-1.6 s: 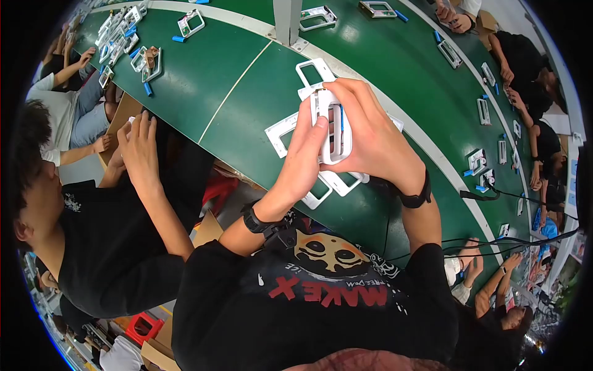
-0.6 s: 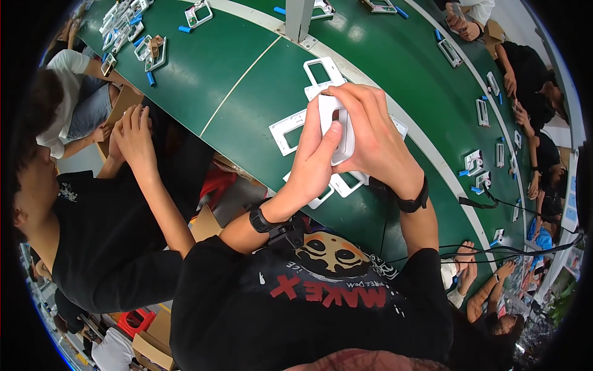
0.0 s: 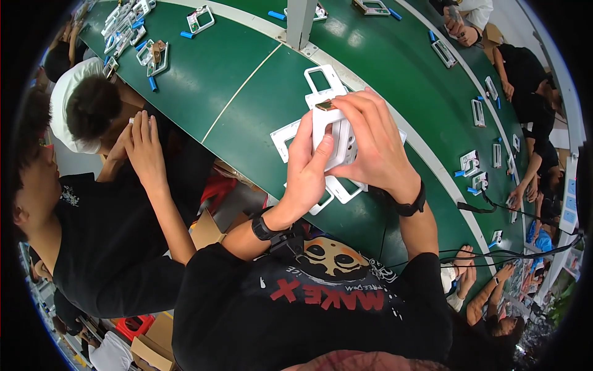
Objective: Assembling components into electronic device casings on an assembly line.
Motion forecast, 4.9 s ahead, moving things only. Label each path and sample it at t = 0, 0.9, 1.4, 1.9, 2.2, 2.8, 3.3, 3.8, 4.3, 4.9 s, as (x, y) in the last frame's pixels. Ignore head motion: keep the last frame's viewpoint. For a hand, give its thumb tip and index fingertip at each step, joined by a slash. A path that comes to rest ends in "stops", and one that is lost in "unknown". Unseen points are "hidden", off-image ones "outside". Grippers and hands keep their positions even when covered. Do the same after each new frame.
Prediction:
white device casing with gold end: (334, 134) (322, 140) (331, 141) (361, 100) (391, 119) (390, 99) (417, 116) (407, 76) (399, 66) (393, 56)
left hand: (329, 132)/(331, 106) (314, 113)/(322, 112) (320, 130)/(329, 119) (362, 111)/(357, 93) (372, 146)/(370, 108) (384, 132)/(376, 101) (396, 144)/(405, 110) (335, 123)/(334, 106) (322, 124)/(323, 114) (318, 113)/(319, 103)
right hand: (334, 161)/(333, 100) (323, 164)/(325, 110) (349, 126)/(354, 132) (389, 72)/(376, 97) (436, 124)/(410, 101) (433, 105)/(388, 89) (436, 120)/(402, 103) (426, 66)/(423, 78) (405, 49)/(413, 49) (391, 35)/(396, 30)

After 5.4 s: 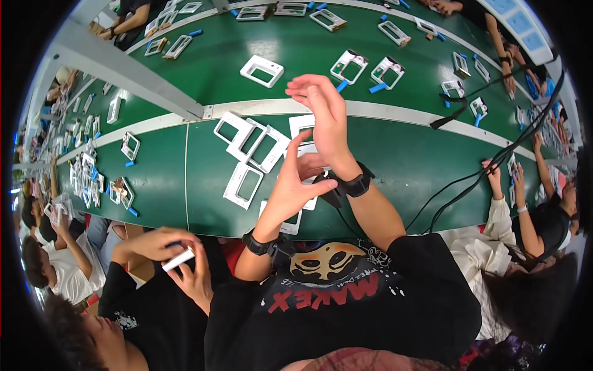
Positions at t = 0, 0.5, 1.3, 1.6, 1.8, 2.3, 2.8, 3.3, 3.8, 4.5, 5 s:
white casing frame with blue battery: (387, 72) (387, 72) (387, 72) (387, 72) (387, 72) (387, 72) (387, 72) (387, 72) (337, 59) (249, 112) (306, 83)
white plastic cover with window: (303, 165) (303, 165) (303, 165) (302, 166) (296, 166) (314, 186) (271, 185) (276, 190) (273, 187) (243, 104) (176, 217)
white plastic cover with window: (305, 178) (305, 178) (305, 178) (304, 177) (308, 179) (309, 200) (268, 199) (275, 203) (272, 200) (292, 201) (292, 201)
white plastic cover with window: (293, 198) (293, 198) (293, 198) (293, 198) (291, 188) (304, 186) (316, 184) stops
white plastic cover with window: (285, 221) (285, 221) (285, 221) (285, 219) (261, 209) (230, 214) stops
left hand: (334, 179)/(310, 133) (366, 199)/(358, 165) (279, 211)/(261, 183) (293, 233)/(279, 194) (275, 219)/(255, 183) (339, 220)/(294, 172) (243, 179)/(251, 154) (260, 182)/(260, 158) (256, 180)/(252, 154) (226, 88)/(229, 73) (147, 229)/(140, 218)
right hand: (311, 85)/(295, 81) (323, 120)/(327, 114) (319, 149)/(320, 133) (303, 180)/(294, 156) (305, 175)/(297, 157) (326, 188)/(320, 181) (289, 166)/(285, 163) (342, 79)/(359, 40) (335, 78)/(356, 40) (275, 140)/(257, 58) (312, 98)/(315, 54)

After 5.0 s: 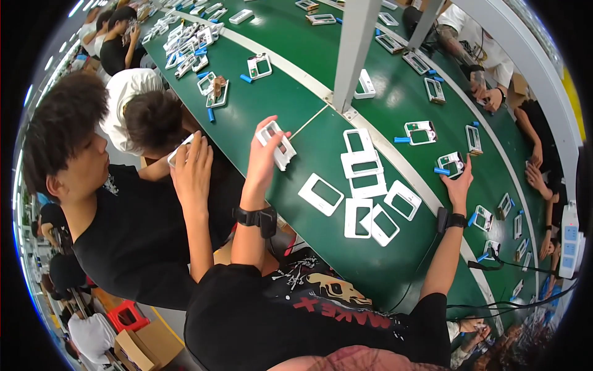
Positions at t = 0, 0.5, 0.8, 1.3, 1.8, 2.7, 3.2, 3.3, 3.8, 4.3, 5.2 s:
white casing frame with blue battery: (259, 66) (259, 66) (258, 65) (288, 97) (390, 170) (420, 185) (418, 191) (417, 192) (421, 193) (422, 197) (417, 198)
white casing frame with blue battery: (450, 165) (447, 143) stops
white plastic cover with window: (276, 144) (294, 143) stops
left hand: (284, 134)/(280, 118) (278, 125)/(266, 108) (265, 75)/(255, 63) (287, 116)/(286, 110) (384, 193)/(389, 192) (416, 204)/(426, 206) (416, 207)/(425, 208) (416, 208)/(424, 209) (419, 212)/(427, 213) (417, 218)/(427, 218) (415, 217)/(426, 217)
right hand: (443, 175)/(468, 155) (443, 183)/(470, 169) (442, 193)/(465, 177) (393, 188)/(408, 153) (435, 162)/(430, 147) (461, 184)/(468, 170) (462, 185)/(466, 172) (461, 186)/(464, 173) (463, 184)/(466, 173) (465, 189)/(469, 180) (457, 187)/(463, 182)

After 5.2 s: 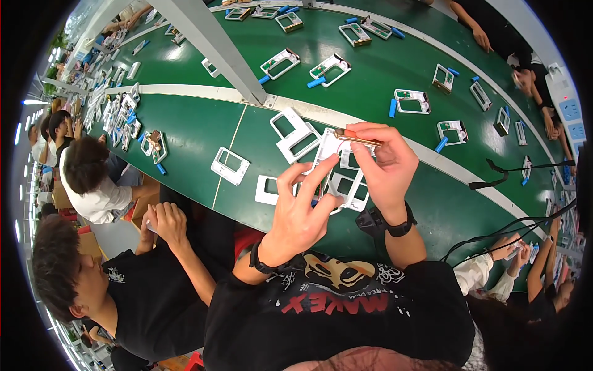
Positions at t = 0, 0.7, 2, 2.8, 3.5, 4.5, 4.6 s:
white casing frame with blue battery: (341, 168) (349, 165) (347, 171) (344, 174) (349, 171) (332, 177) (335, 175)
left hand: (327, 200)/(333, 199) (334, 198)/(340, 196) (341, 204)/(339, 205) (337, 205)/(338, 204) (338, 207)/(340, 205) (323, 216)/(316, 206) (319, 212)/(314, 204)
right hand: (355, 143)/(357, 134) (356, 138)/(357, 126) (369, 141)/(358, 132) (368, 146)/(358, 137) (364, 135)/(355, 130) (312, 232)/(338, 124) (330, 207)/(354, 115)

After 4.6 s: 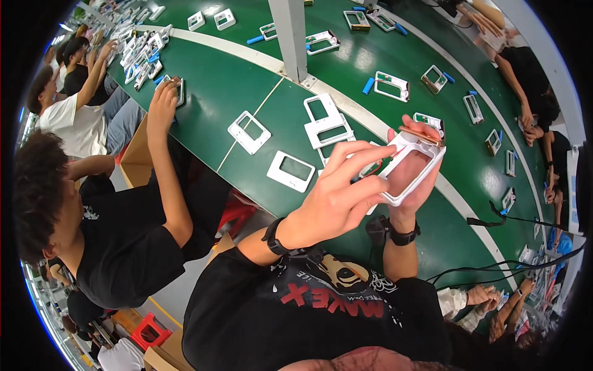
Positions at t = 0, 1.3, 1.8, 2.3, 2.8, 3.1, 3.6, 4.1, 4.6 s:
white casing frame with blue battery: (409, 167) (416, 153) (408, 152) (398, 145) (452, 137) (467, 131) (475, 117) (464, 107) (453, 108)
white plastic cover with window: (291, 171) (291, 171) (291, 171) (291, 171) (305, 155) (369, 126) (420, 149) (418, 149) (411, 141)
left hand: (377, 199)/(380, 189) (385, 193)/(396, 158) (408, 193)/(392, 103) (340, 168)/(328, 108) (319, 171)/(321, 132) (377, 103)/(392, 111) (436, 114)/(441, 143) (435, 113)/(442, 145) (432, 101)/(438, 137)
right hand: (412, 196)/(428, 118) (393, 204)/(425, 108) (415, 211)/(394, 114) (398, 178)/(394, 111) (445, 154)/(456, 110) (457, 151)/(472, 108) (469, 128)/(484, 102) (443, 119)/(478, 95) (426, 130)/(466, 86)

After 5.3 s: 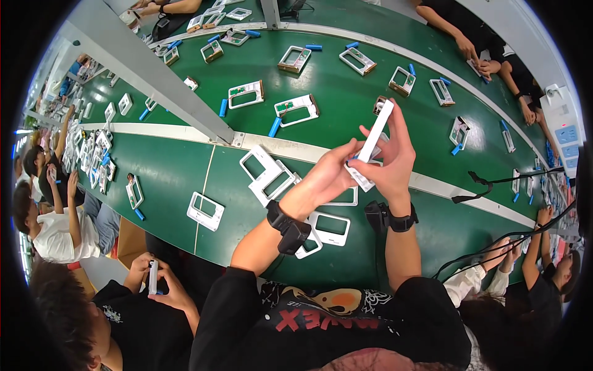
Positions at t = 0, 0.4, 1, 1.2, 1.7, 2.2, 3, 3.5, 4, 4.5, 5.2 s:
white casing frame with blue battery: (374, 132) (393, 133) (389, 134) (391, 132) (395, 135) (421, 128) (410, 135) (395, 141) (384, 145) (379, 143) (386, 146)
white plastic cover with window: (361, 170) (364, 171) (362, 161) (363, 156) (344, 142) (379, 173) (372, 176) (367, 162) (359, 162) (354, 151) (365, 145)
left hand: (351, 136)/(374, 141) (357, 156)/(377, 154) (356, 170)/(367, 146) (359, 157)/(364, 139) (335, 124)/(354, 141) (363, 140)/(386, 164) (357, 139)/(385, 166) (347, 130)/(373, 141) (355, 141)/(371, 136) (361, 149)/(366, 131) (370, 150)/(363, 120)
right hand: (349, 158)/(391, 100) (386, 157)/(404, 100) (383, 148)/(397, 104) (379, 147)/(399, 106) (399, 142)/(398, 107) (428, 132)/(422, 103) (409, 159)/(412, 103) (378, 177)/(400, 108) (364, 182)/(394, 109) (363, 175)/(389, 110) (369, 179)/(397, 112)

